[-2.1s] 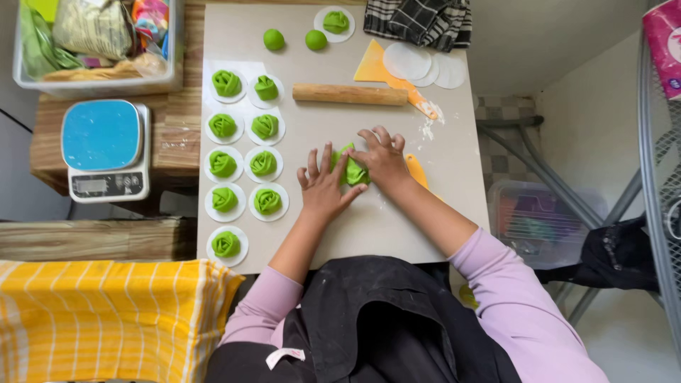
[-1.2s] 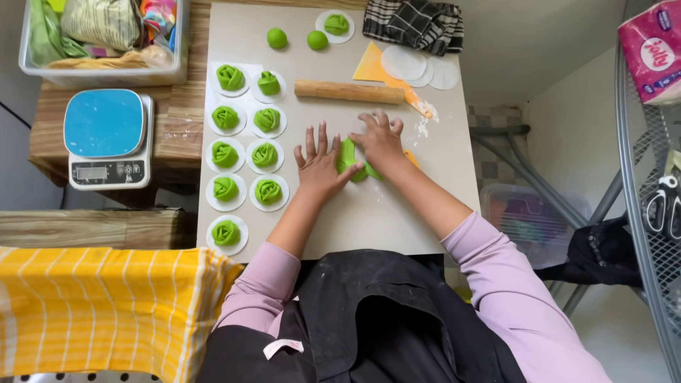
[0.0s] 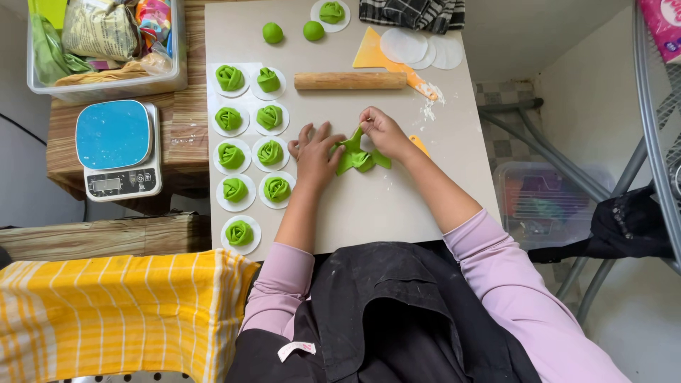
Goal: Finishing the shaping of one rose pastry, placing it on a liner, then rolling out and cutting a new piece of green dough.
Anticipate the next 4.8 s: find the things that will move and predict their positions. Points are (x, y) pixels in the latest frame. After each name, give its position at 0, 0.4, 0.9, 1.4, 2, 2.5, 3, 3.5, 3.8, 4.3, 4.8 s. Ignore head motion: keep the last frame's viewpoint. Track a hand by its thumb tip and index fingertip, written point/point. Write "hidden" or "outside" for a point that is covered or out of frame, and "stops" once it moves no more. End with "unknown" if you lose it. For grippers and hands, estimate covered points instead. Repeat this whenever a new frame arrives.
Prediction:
left hand: (343, 149)/(343, 139) (345, 154)/(344, 147) (348, 160)/(349, 156) (356, 168)/(352, 153) (373, 190)/(359, 160) (383, 198)/(369, 164) (388, 201)/(375, 167) (390, 204)/(378, 168) (398, 206)/(382, 169) stops
right hand: (362, 124)/(360, 123) (366, 125)/(365, 122) (366, 127)/(365, 126) (366, 132)/(365, 129) (360, 139)/(360, 137) (361, 145)/(359, 142) (370, 143)/(366, 145) (393, 135)/(380, 133) (393, 161)/(374, 150) (399, 158)/(379, 150) (395, 151)/(384, 141)

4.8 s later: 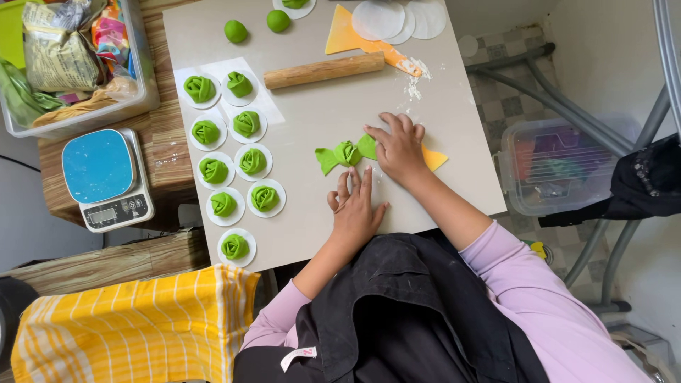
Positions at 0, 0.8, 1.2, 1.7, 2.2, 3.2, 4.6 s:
green dough rose pastry: (347, 153) (371, 148) (352, 156) stops
left hand: (386, 205)/(368, 167) (371, 149)/(376, 130) (367, 137)/(366, 134) (351, 139)/(349, 136) (341, 143)/(340, 143) (334, 151)/(335, 150) (331, 164)/(340, 142)
right hand: (380, 143)/(368, 133) (368, 131)/(376, 133) (366, 158)/(375, 151) (363, 157)/(364, 152) (360, 161)/(363, 157) (360, 163)/(365, 158) (355, 159)/(352, 147)

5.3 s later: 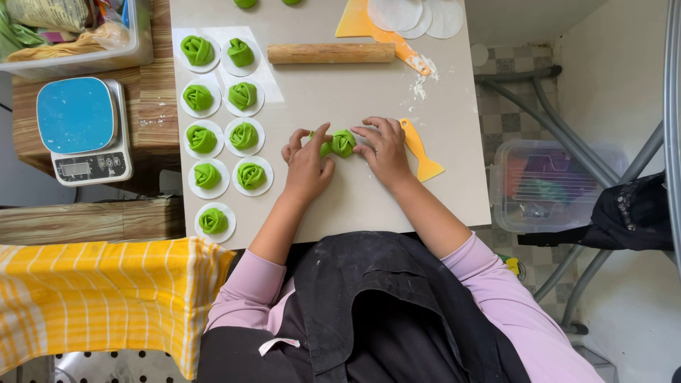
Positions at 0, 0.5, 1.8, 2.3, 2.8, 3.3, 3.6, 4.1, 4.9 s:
green dough rose pastry: (343, 143) (341, 143) (340, 143) (330, 143) (329, 139) (321, 141) (322, 140) (331, 142) (340, 141)
left hand: (325, 161)/(329, 126) (336, 169)/(326, 139) (328, 169)/(310, 131) (311, 169)/(308, 133) (309, 164)/(308, 132) (305, 156)/(307, 131) (298, 152)/(306, 133) (305, 137)/(311, 138) (326, 128)/(328, 126)
right hand: (352, 145)/(352, 128) (358, 138)/(356, 126) (344, 157)/(340, 139) (324, 167)/(320, 148) (312, 159)/(318, 155) (315, 148)/(323, 149) (309, 154)/(318, 153) (325, 149)/(329, 150) (331, 157)/(335, 156)

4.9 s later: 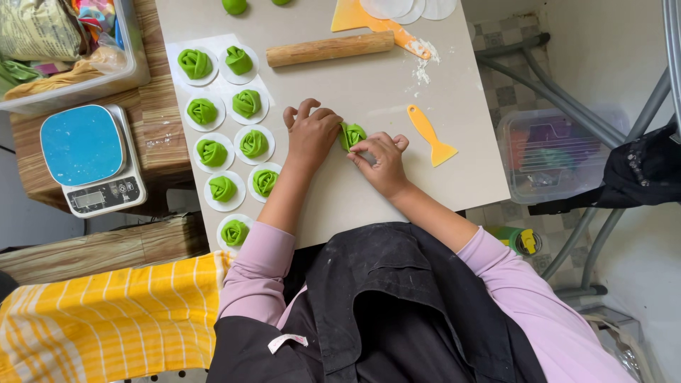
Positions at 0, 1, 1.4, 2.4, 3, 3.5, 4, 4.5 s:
round white paper liner: (438, 4) (438, 4) (438, 4) (438, 4) outside outside (348, 94) (325, 111)
left hand: (336, 125)/(338, 123) (335, 128)/(349, 126) (340, 128)/(355, 119) (343, 116)/(351, 105) (341, 120)/(348, 97) (319, 116)/(332, 94) (337, 127)/(335, 97) (328, 139)/(311, 113)
right hand: (348, 153)/(352, 151) (351, 151)/(366, 140) (353, 158)/(369, 141) (370, 126)/(376, 126) (448, 5)/outside outside/(478, 2) (368, 91)/(370, 68) (340, 154)/(351, 127)

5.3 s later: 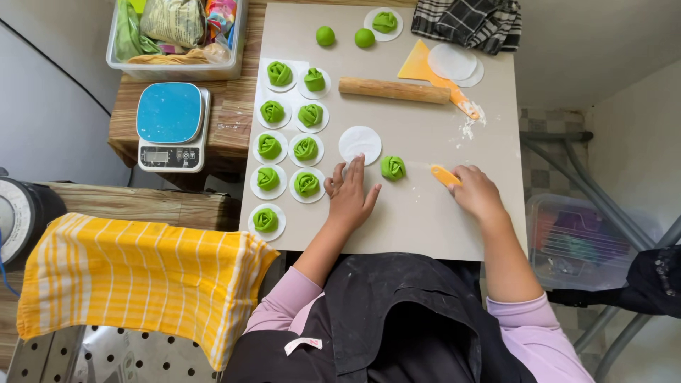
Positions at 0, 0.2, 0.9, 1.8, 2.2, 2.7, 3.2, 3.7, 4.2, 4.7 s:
green dough rose pastry: (393, 167) (393, 167) (395, 170) (377, 157) (379, 158) (380, 162) (382, 160) (374, 154) stops
round white paper liner: (360, 145) (360, 145) (360, 145) (377, 160) stops
small orange plastic spatula: (451, 180) (445, 139) (389, 146) (392, 137) (396, 136) (398, 139) (424, 131) (438, 140) (441, 146) (441, 146)
wooden rolling pin: (395, 90) (395, 90) (395, 90) (395, 90) (395, 90) (395, 90) (395, 90) (395, 90) (395, 90) (429, 81)
left hand: (380, 185)/(362, 157) (376, 185)/(362, 154) (371, 187)/(359, 154) (375, 197)/(378, 179) (374, 195)/(377, 178) (391, 174)/(375, 135) (389, 173)/(375, 135) (387, 169)/(369, 133) (340, 201)/(317, 170) (325, 211)/(314, 192)
right hand: (449, 187)/(453, 175) (446, 139)/(454, 125) (387, 145)/(390, 138) (389, 132)/(400, 125) (385, 145)/(409, 106) (391, 148)/(418, 108) (421, 133)/(463, 113) (444, 147)/(433, 131) (407, 129)/(404, 102) (432, 95)/(439, 73)

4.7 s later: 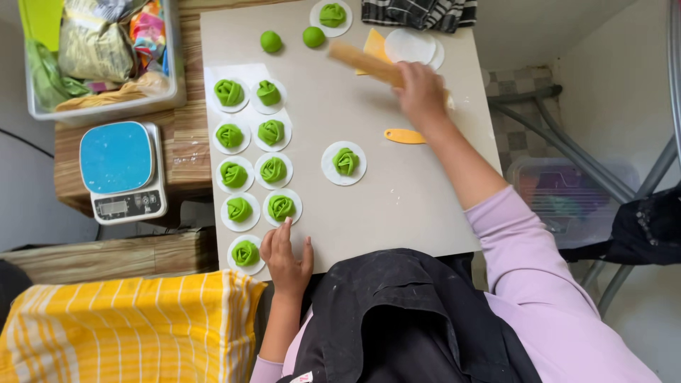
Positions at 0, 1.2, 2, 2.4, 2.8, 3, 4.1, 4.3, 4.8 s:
wooden rolling pin: (389, 73) (457, 95) (441, 75) stops
green dough ball: (314, 37) (314, 37) (314, 37) (314, 37) (314, 37) (312, 37) (318, 51) (337, 64) (394, 168)
left hand: (305, 238)/(289, 223) (303, 235)/(288, 219) (302, 236)/(286, 218) (302, 234)/(286, 217) (293, 234)/(276, 219) (287, 234)/(273, 222) (290, 234)/(277, 222) (290, 235)/(276, 222) (293, 242)/(279, 228)
right hand: (395, 90)/(397, 66) (448, 108)/(466, 80) (439, 84)/(448, 59) (395, 84)/(390, 67) (306, 56)/(300, 22) (301, 46)/(303, 34) (312, 57)/(308, 49) (324, 73)/(326, 64) (385, 176)/(386, 155)

